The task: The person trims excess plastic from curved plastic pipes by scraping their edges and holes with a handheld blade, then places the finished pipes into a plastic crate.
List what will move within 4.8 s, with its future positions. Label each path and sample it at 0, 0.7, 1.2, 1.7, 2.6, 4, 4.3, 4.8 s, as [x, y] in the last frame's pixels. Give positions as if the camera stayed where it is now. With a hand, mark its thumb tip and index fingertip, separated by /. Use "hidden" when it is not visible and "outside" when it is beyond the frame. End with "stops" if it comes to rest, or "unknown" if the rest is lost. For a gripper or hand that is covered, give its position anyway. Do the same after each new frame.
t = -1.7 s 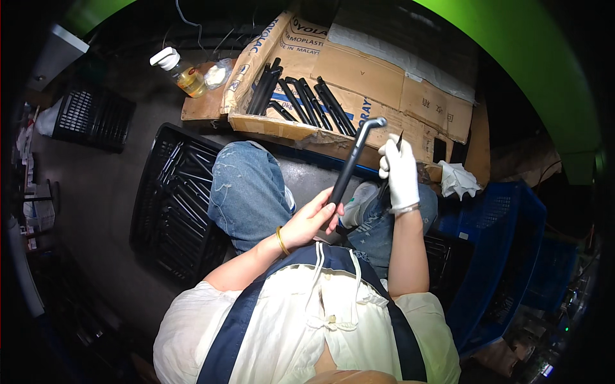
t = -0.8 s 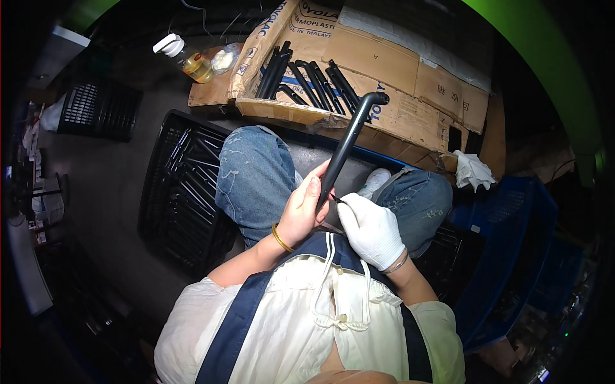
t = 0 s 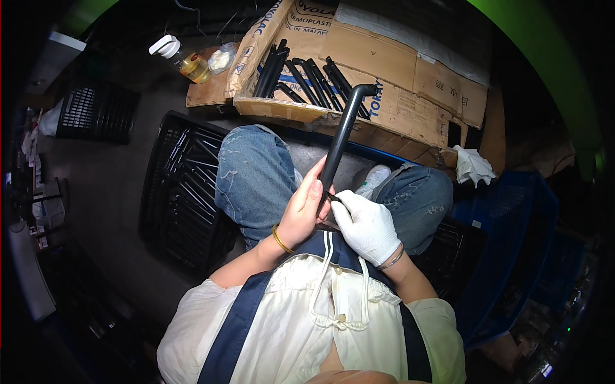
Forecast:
black curved plastic pipe: [340, 140] [335, 139] [341, 139] [334, 140] [330, 140] [365, 150] [379, 154] [387, 154]
left hand: [319, 182]/[325, 158] [332, 198]/[322, 159] [334, 200]/[327, 161] [330, 197]/[321, 159] [329, 195]/[319, 159] [334, 184]/[336, 190] [340, 193]/[350, 179] [340, 188]/[349, 168]
right hand: [339, 204]/[338, 202] [337, 204]/[343, 206] [339, 205]/[346, 207] [333, 204]/[341, 207] [331, 203]/[339, 206] [353, 162]/[360, 173] [369, 165]/[374, 176] [377, 164]/[382, 174]

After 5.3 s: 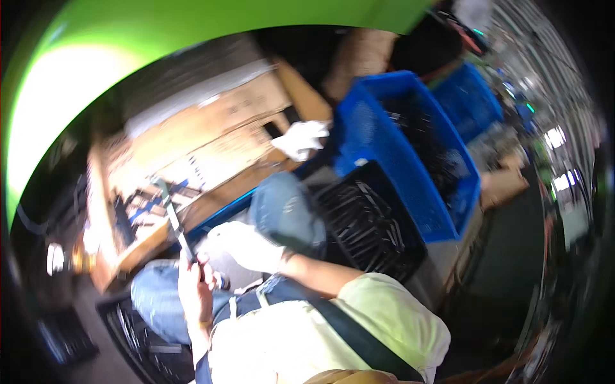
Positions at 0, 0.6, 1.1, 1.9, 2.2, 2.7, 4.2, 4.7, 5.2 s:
black curved plastic pipe: [179, 227] [202, 232] [198, 233] [199, 235] [208, 228] [184, 236] [187, 240] [181, 241] [203, 244]
small trimming blade: hidden [208, 280] [206, 279] [204, 284] [211, 274] [207, 265] [205, 292] [202, 274] [203, 281]
left hand: [194, 262]/[191, 246] [184, 270]/[204, 252] [183, 271]/[203, 253] [181, 274]/[204, 259] [190, 262]/[209, 248] [185, 264]/[190, 248] [185, 281]/[195, 263] [187, 279]/[191, 260] [229, 300]/[205, 267]
right hand: [223, 244]/[215, 236] [214, 277]/[219, 276] [211, 280]/[218, 276] [211, 282]/[217, 280] [212, 275]/[215, 273] [211, 265]/[213, 266] [211, 293]/[211, 289] [205, 277]/[208, 273] [198, 200]/[197, 189]

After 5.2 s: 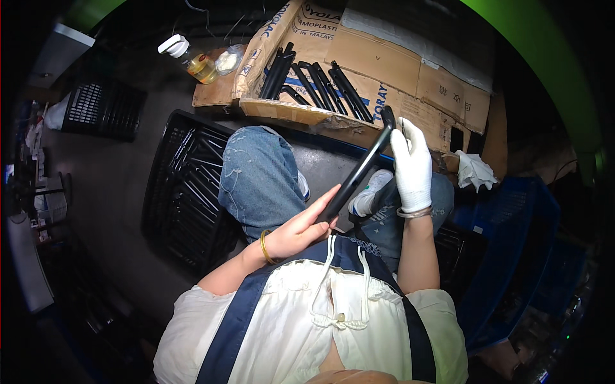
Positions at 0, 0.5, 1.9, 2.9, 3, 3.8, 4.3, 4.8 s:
black curved plastic pipe: [359, 170] [331, 140] [336, 140] [325, 180] [327, 181] [324, 188] [335, 191] [306, 187]
small trimming blade: [328, 197] [324, 205] hidden [341, 186] [339, 186] hidden hidden [321, 192]
left hand: [328, 231]/[339, 188] [318, 214]/[321, 164] [318, 209]/[323, 168] [328, 184]/[334, 176] [330, 185]/[334, 176] [330, 189]/[330, 179] [324, 189]/[347, 179] [309, 192]/[307, 182]
right hand: [392, 135]/[395, 125] [331, 210]/[333, 208] [343, 195]/[345, 188] [350, 193]/[348, 187] [347, 193]/[345, 186] [378, 166]/[380, 167] [327, 198]/[318, 182] [323, 200]/[321, 194]

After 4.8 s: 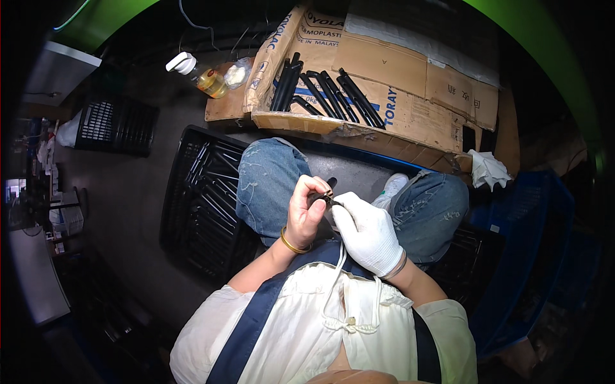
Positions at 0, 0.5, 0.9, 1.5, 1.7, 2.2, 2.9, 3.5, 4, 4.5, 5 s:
black curved plastic pipe: [321, 198] [319, 198] [316, 197] [307, 197] [313, 201] [317, 183] hidden hidden hidden hidden hidden
small trimming blade: [335, 203] [332, 203] [335, 185] hidden hidden hidden [386, 182] [402, 194] [409, 152] [386, 164] [368, 190]
black curved plastic pipe: [307, 107] [307, 107] [307, 107] [307, 107] [307, 107] [307, 107] [307, 107] [293, 111] [354, 113] [355, 125] [363, 135]
left hand: [324, 203]/[322, 192] [326, 203]/[319, 194] [313, 204]/[316, 194] [268, 142]/[300, 148] [273, 140]/[305, 147] [299, 160]/[320, 164] [225, 115]/[212, 111] [311, 117]/[315, 110] [332, 101]/[340, 92] [370, 164]/[378, 158] [345, 181]/[352, 157]
right hand: [338, 210]/[336, 204] [337, 211]/[338, 208] [346, 191]/[342, 188] [321, 240]/[331, 226] [322, 241]/[334, 233] [342, 220]/[343, 219] [379, 191]/[379, 181] [396, 198]/[392, 191] [399, 156]/[411, 136] [378, 164]/[364, 168] [374, 195]/[373, 193]

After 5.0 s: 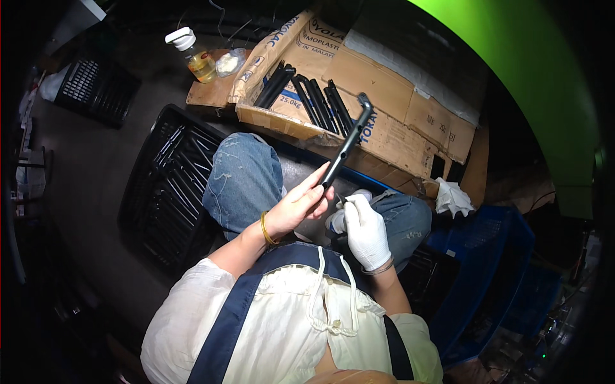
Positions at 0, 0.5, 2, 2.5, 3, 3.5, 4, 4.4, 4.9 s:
small trimming blade: [341, 200] [327, 204] [319, 207] [319, 208] [322, 207] [321, 208] [329, 201] [332, 200] [336, 200]
black curved plastic pipe: [346, 147] [362, 169] [350, 159] [354, 162] [357, 163] [357, 164] [353, 161] [364, 178] [340, 162]
left hand: [321, 187]/[329, 166] [313, 180]/[336, 179] [310, 182]/[330, 174] [315, 186]/[330, 176] [315, 185]/[332, 178] [317, 187]/[330, 177] [316, 187]/[330, 179] [338, 214]/[353, 215] [316, 188]/[334, 184]
right hand: [347, 205]/[345, 203] [333, 209]/[333, 210] [323, 212]/[326, 211] [323, 214]/[328, 214] [325, 213]/[330, 216] [325, 215]/[329, 216] [333, 208]/[334, 206] [359, 175]/[356, 172] [340, 208]/[342, 207]

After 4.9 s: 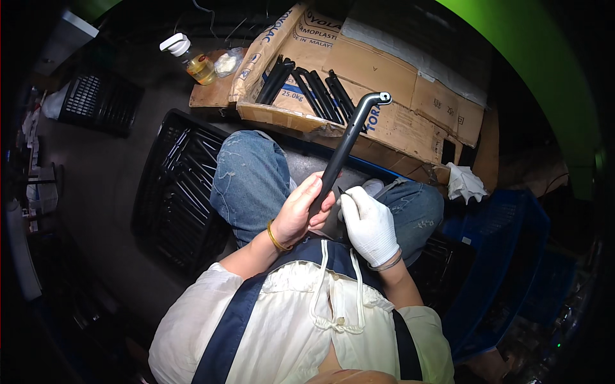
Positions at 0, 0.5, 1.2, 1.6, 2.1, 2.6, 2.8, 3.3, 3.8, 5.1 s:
small trimming blade: [340, 191] [338, 195] [335, 200] [335, 200] [334, 201] [334, 201] [331, 200] hidden hidden hidden
black curved plastic pipe: [342, 152] [365, 164] [341, 142] [344, 142] [342, 143] [344, 144] [340, 146] [349, 159] [323, 185] [324, 197]
left hand: [319, 180]/[338, 175] [340, 215]/[348, 187] [330, 200]/[330, 165] [330, 203]/[332, 166] [332, 204]/[330, 168] [332, 202]/[330, 166] [329, 203]/[328, 168] [322, 196]/[335, 187] [327, 193]/[332, 180] [330, 204]/[329, 199]
right hand: [345, 199]/[347, 198] [349, 178]/[350, 173] [339, 206]/[343, 209] [339, 207]/[343, 210] [337, 206]/[342, 211] [336, 206]/[343, 212] [332, 206]/[340, 212] [385, 171]/[392, 160] [346, 187]/[340, 184] [369, 180]/[371, 182]

